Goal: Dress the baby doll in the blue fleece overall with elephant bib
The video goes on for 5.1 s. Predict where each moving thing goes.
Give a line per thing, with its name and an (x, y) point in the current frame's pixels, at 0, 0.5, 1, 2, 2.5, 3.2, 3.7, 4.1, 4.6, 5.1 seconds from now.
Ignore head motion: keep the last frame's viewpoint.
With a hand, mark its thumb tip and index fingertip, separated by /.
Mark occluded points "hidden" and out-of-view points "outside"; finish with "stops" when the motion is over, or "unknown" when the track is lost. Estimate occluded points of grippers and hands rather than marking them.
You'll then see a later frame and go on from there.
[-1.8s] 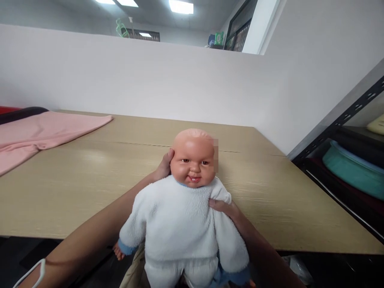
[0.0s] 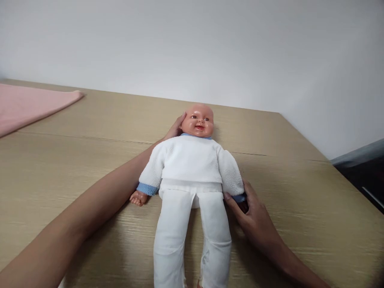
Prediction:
left hand: (185, 111)/(201, 120) (191, 115)/(202, 125) (193, 116)/(203, 125) (211, 243)/(221, 231) outside outside outside unknown
right hand: (224, 191)/(228, 177) (225, 195)/(231, 180) (225, 195)/(230, 181) (291, 287)/(293, 244) outside/(244, 287) outside unknown

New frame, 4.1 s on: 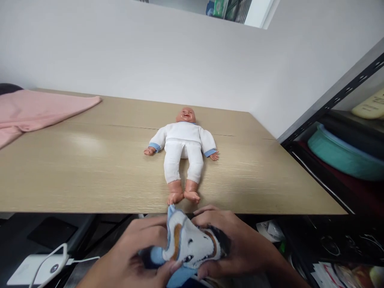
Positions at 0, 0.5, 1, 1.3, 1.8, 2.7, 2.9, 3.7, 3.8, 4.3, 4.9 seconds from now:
blue fleece overall with elephant bib: (186, 256) (192, 216) (182, 192) (183, 188) (188, 196) (186, 199) (186, 197) (183, 187) (183, 191) (182, 195) (183, 195)
left hand: (177, 260)/(177, 251) (188, 213)/(183, 188) (192, 166)/(178, 163) (188, 178)/(179, 165) (181, 186)/(186, 179) (180, 179)/(186, 176) (182, 178)/(187, 176) (180, 188)/(178, 183) (177, 187)/(174, 181) (168, 190)/(169, 183) (169, 196)/(169, 173)
right hand: (200, 287)/(191, 232) (189, 198)/(197, 190) (194, 185)/(200, 177) (192, 159)/(191, 161) (195, 187)/(183, 182) (191, 204)/(177, 193) (197, 218)/(177, 200) (183, 176)/(184, 169) (180, 180)/(180, 177) (182, 186)/(178, 176) (183, 194)/(180, 173)

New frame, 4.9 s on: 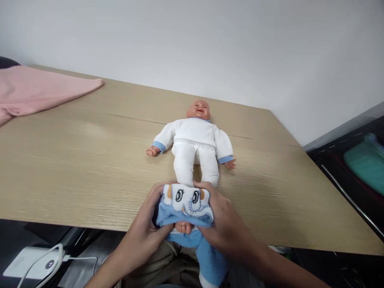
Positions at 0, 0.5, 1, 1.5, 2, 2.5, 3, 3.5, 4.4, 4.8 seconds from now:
blue fleece overall with elephant bib: (191, 218) (191, 198) (192, 199) (191, 189) (200, 194) (206, 194) (208, 194) (208, 197) (208, 188) (210, 192)
left hand: (173, 216)/(175, 186) (171, 188)/(175, 174) (174, 188)/(175, 182) (168, 182)/(175, 168) (202, 169)/(199, 157) (211, 177)/(209, 166) (214, 173)/(211, 172) (197, 193)/(207, 188) (193, 193)/(204, 188) (215, 195)/(215, 192)
right hand: (191, 218)/(189, 189) (186, 198)/(191, 188) (193, 186)/(200, 191) (199, 200)/(200, 178) (217, 193)/(207, 173) (230, 186)/(222, 174) (233, 220)/(210, 201) (228, 203)/(204, 193) (235, 203)/(219, 201) (220, 197)/(216, 181)

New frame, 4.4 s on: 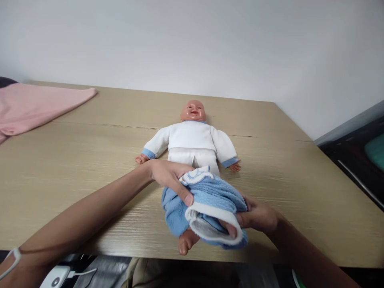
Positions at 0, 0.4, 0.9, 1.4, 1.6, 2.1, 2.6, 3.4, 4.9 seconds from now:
blue fleece overall with elephant bib: (204, 206) (208, 210) (213, 227) (213, 228) (212, 227) (210, 209) (208, 207) (193, 184) (193, 168)
left hand: (186, 217)/(200, 206) (211, 218)/(213, 210) (206, 207)/(208, 192) (202, 223)/(217, 193) (205, 224)/(223, 192) (213, 215)/(221, 195) (216, 221)/(214, 189) (171, 167)/(169, 171) (173, 149)/(174, 149)
right hand: (235, 228)/(218, 219) (219, 217)/(215, 193) (219, 236)/(219, 222) (225, 241)/(224, 218) (222, 237)/(228, 217) (225, 217)/(232, 202) (232, 210)/(228, 198) (214, 166)/(214, 165) (216, 151)/(213, 151)

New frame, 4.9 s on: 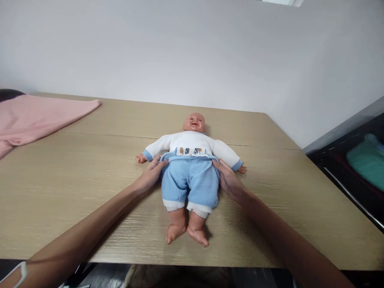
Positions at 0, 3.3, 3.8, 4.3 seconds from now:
right hand: (212, 159)/(208, 160) (220, 152)/(207, 158) (217, 155)/(220, 160) (211, 148)/(213, 148)

